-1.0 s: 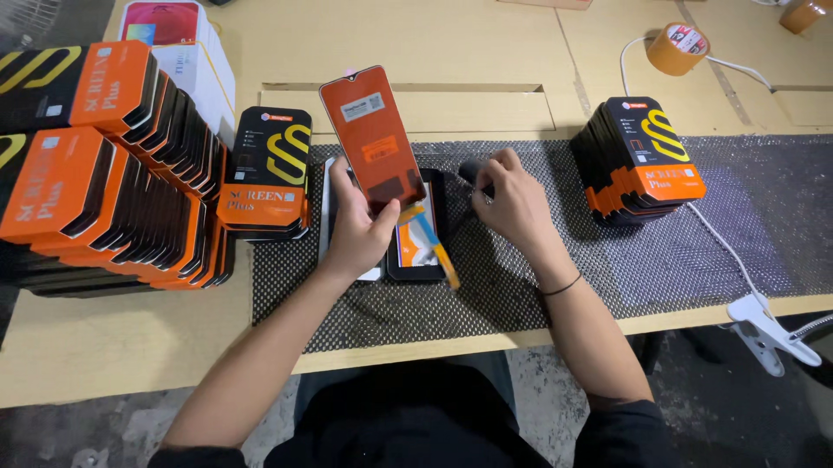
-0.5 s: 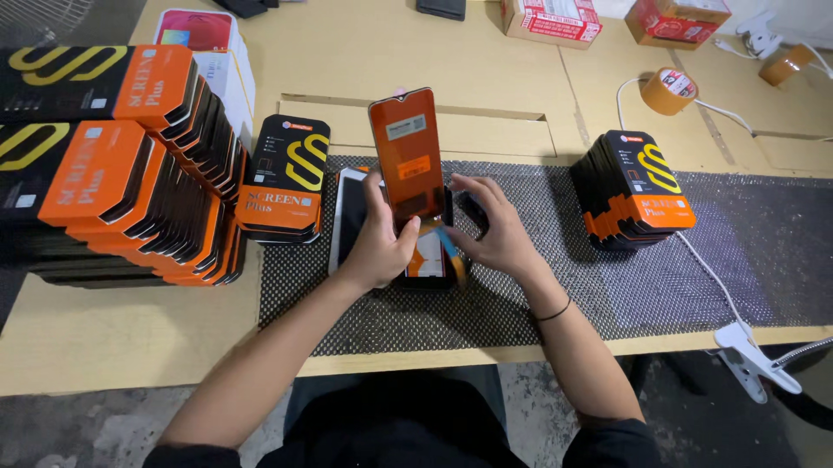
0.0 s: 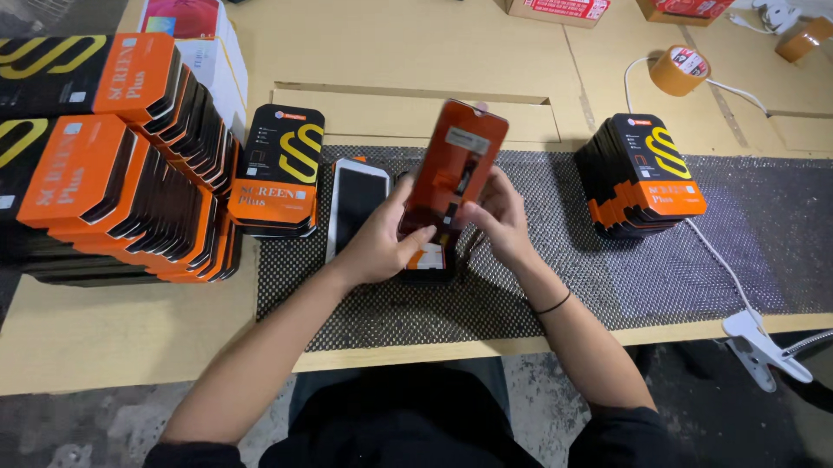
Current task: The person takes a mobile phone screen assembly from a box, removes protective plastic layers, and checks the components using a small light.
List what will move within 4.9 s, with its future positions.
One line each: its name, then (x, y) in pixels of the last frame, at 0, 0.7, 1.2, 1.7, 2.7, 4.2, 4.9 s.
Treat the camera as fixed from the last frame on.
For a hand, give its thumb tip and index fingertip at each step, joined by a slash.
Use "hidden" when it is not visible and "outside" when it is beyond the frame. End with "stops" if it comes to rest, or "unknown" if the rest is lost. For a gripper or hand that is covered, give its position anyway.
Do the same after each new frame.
phone screen assembly: (454, 169) (464, 213) (430, 216) (424, 228) hidden hidden hidden
black screen box with yellow S logo: (380, 218) (380, 218) (380, 218) (395, 220) (425, 219) (481, 158) (446, 180)
orange box end sleeve: (361, 160) (361, 160) (361, 160) (361, 160) (361, 160) (396, 204) (403, 214)
left hand: (436, 227)/(436, 164) (426, 264)/(456, 231) (414, 196)/(399, 162) (382, 204)/(334, 199) (450, 267)/(427, 222) (430, 231)/(392, 189) (427, 234)/(407, 174)
right hand: (464, 205)/(466, 166) (481, 195)/(492, 177) (436, 209)/(453, 177) (429, 222)/(445, 185) (446, 212)/(458, 207) (512, 163)/(558, 141) (457, 192)/(501, 154)

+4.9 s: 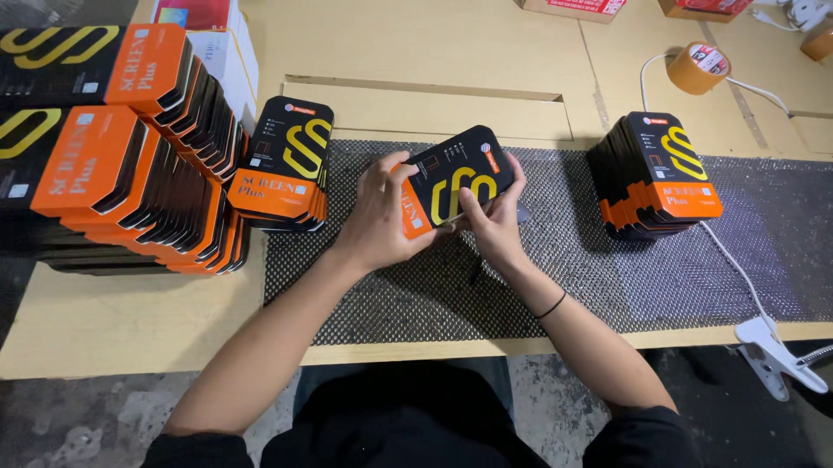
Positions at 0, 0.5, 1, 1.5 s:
black screen box with yellow S logo: (456, 178) (369, 125) (281, 146) (297, 144)
orange box end sleeve: (411, 212) (343, 181) (250, 194) (281, 189)
left hand: (435, 233)/(416, 171) (391, 178)/(355, 141) (319, 175)/(276, 155) (434, 228)/(437, 210)
right hand: (466, 191)/(512, 152) (497, 179)/(520, 141) (498, 182)/(500, 157) (446, 225)/(443, 212)

